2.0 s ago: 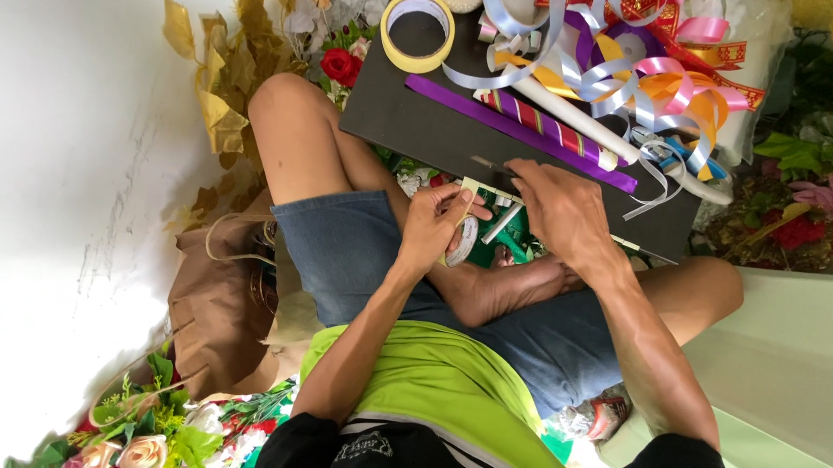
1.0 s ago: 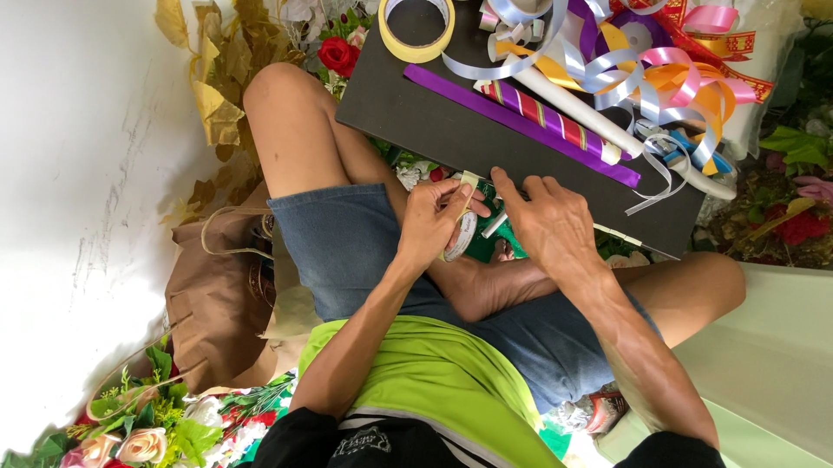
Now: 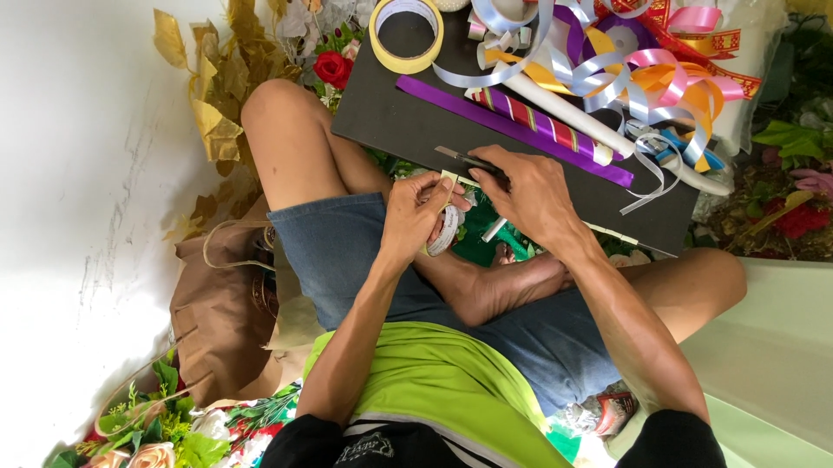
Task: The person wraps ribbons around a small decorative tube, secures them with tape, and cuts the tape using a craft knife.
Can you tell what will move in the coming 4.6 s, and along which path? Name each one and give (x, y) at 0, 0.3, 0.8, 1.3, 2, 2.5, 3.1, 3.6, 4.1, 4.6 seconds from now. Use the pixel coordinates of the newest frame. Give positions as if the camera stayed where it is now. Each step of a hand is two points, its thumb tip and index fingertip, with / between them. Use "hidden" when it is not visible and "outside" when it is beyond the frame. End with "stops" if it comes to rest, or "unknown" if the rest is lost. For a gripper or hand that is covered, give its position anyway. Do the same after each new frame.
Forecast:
black craft knife: (476, 162) (471, 158) (467, 158) (464, 156) (463, 157) (460, 154) (486, 141) (472, 184) (471, 185) (465, 182)
right hand: (477, 166)/(470, 152) (474, 167)/(464, 148) (473, 167)/(462, 144) (464, 169)/(463, 145) (460, 168)/(465, 145) (458, 171)/(468, 138) (485, 151)/(487, 139) (496, 189)/(477, 178) (492, 189)/(477, 177) (496, 193)/(473, 171)

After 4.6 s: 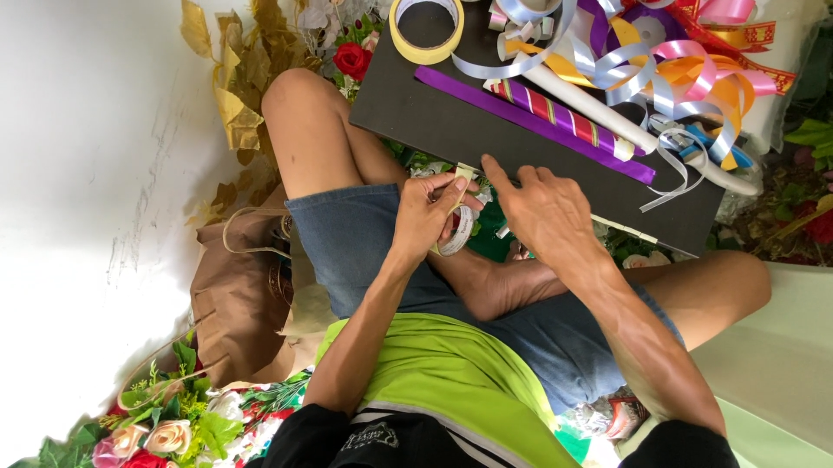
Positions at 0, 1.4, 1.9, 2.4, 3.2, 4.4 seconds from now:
small white-cored tape roll: (454, 230) (483, 224) (464, 230) (437, 222) (439, 216) (440, 215)
black craft knife: (482, 174) (473, 141) (473, 130) (495, 128) (489, 129) (479, 133)
left hand: (463, 180)/(472, 176) (498, 220)/(493, 235) (479, 212)/(475, 209) (448, 176)/(462, 181) (452, 164)/(463, 175) (453, 163)/(462, 174)
right hand: (512, 186)/(490, 163) (460, 160)/(483, 143) (461, 164)/(483, 127) (482, 143)/(490, 138) (482, 139)/(488, 134) (476, 144)/(485, 131)

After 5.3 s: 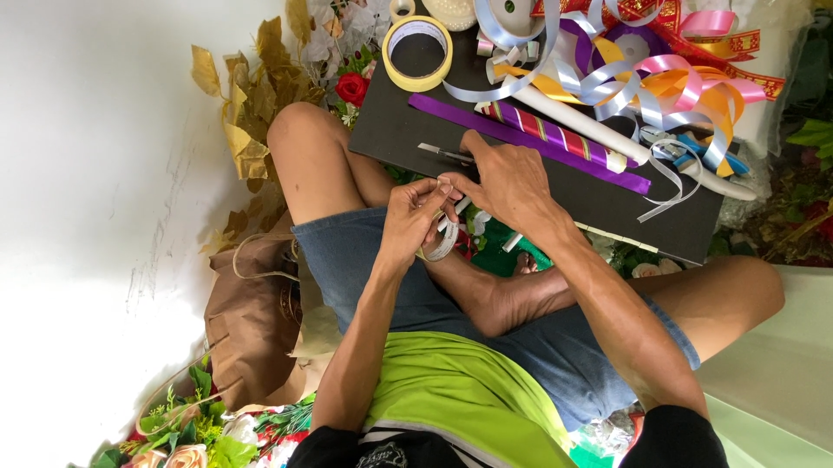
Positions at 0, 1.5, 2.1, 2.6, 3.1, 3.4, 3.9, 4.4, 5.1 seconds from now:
black craft knife: (458, 157) (479, 149) (449, 157) (467, 149) (470, 179) (470, 188) (461, 185) (485, 183) (453, 156)
left hand: (448, 185)/(457, 194) (444, 196)/(456, 205) (445, 195)/(457, 204) (444, 194)/(458, 205) (442, 195)/(457, 204) (443, 195)/(457, 205) (444, 196)/(459, 205) (429, 193)/(445, 201) (429, 183)/(443, 194)
right hand: (451, 174)/(467, 156) (490, 155)/(488, 155) (445, 171)/(460, 156) (458, 171)/(475, 144) (490, 180)/(474, 170) (492, 190)/(472, 177) (489, 198)/(468, 177) (503, 192)/(495, 180) (457, 163)/(455, 150)

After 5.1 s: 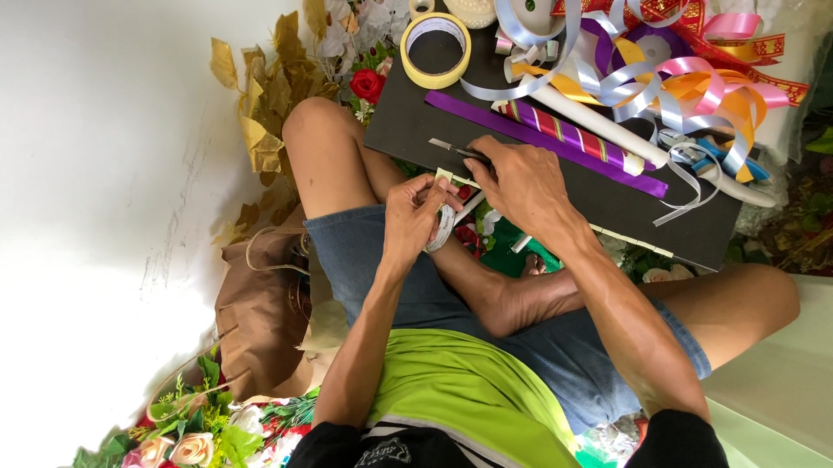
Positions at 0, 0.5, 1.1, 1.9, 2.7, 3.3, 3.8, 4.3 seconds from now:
black craft knife: (469, 153) (459, 153) (458, 150) (459, 144) (477, 135) (446, 135) (452, 132) (468, 182)
right hand: (473, 161)/(471, 148) (461, 163)/(466, 141) (455, 168)/(461, 136) (447, 146)/(467, 131) (463, 143)/(477, 130) (431, 146)/(456, 127) (449, 141)/(458, 131) (485, 184)/(475, 172)

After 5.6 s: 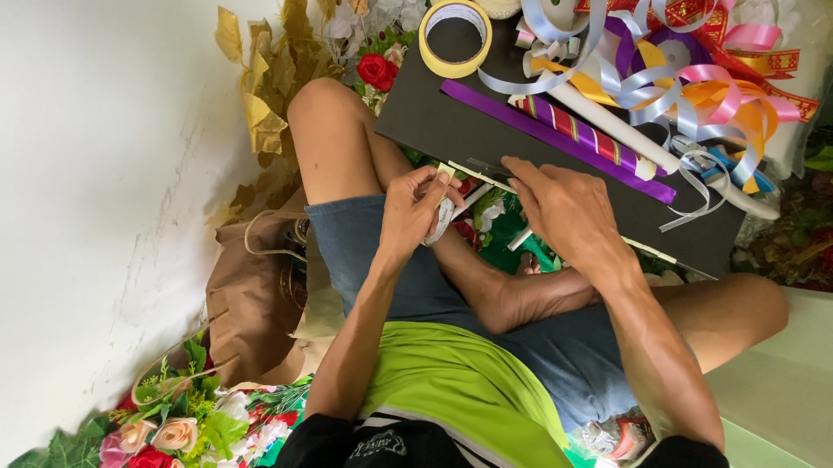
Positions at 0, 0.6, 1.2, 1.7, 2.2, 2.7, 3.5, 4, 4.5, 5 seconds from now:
black craft knife: (500, 172) (474, 143) (455, 135) (455, 134) (455, 133) (455, 128) (473, 118) (462, 165) (455, 167) (450, 165)
left hand: (444, 176)/(459, 186) (439, 165)/(453, 178) (439, 166)/(453, 178) (438, 167)/(452, 178) (439, 167)/(452, 176) (439, 168)/(452, 176) (434, 171)/(439, 168) (432, 167)/(436, 170) stops
right hand: (517, 181)/(506, 167) (482, 151)/(475, 140) (445, 146)/(464, 133) (445, 149)/(464, 132) (440, 152)/(463, 131) (427, 147)/(468, 127) (460, 125)/(483, 123) (480, 170)/(471, 160) (480, 182)/(465, 161) (474, 181)/(458, 158)

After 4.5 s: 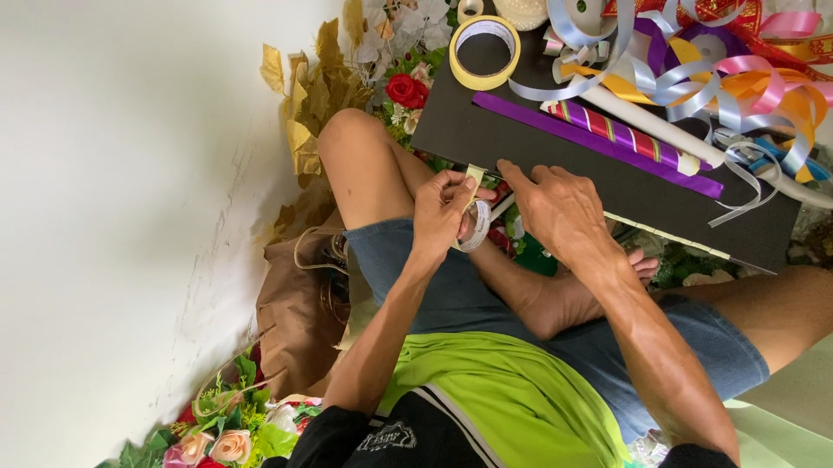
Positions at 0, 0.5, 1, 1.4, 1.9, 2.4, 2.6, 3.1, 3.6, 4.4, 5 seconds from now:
small white-cored tape roll: (474, 225) (475, 225) (459, 220) (457, 215) stops
black craft knife: (495, 174) (489, 172) (510, 164) (488, 144) (483, 143) (477, 141) (472, 139) stops
left hand: (471, 177)/(477, 180) (471, 182)/(476, 184) (456, 171)/(467, 177) (457, 168)/(463, 172) stops
right hand: (520, 187)/(505, 167) (514, 187)/(497, 165) (521, 171)/(515, 155) (490, 151)/(488, 135) (483, 152)/(486, 137) (480, 149)/(479, 131) (475, 147)/(474, 125) (479, 149)/(473, 122) (479, 147)/(474, 122) (469, 153)/(472, 122) (468, 153)/(474, 121)

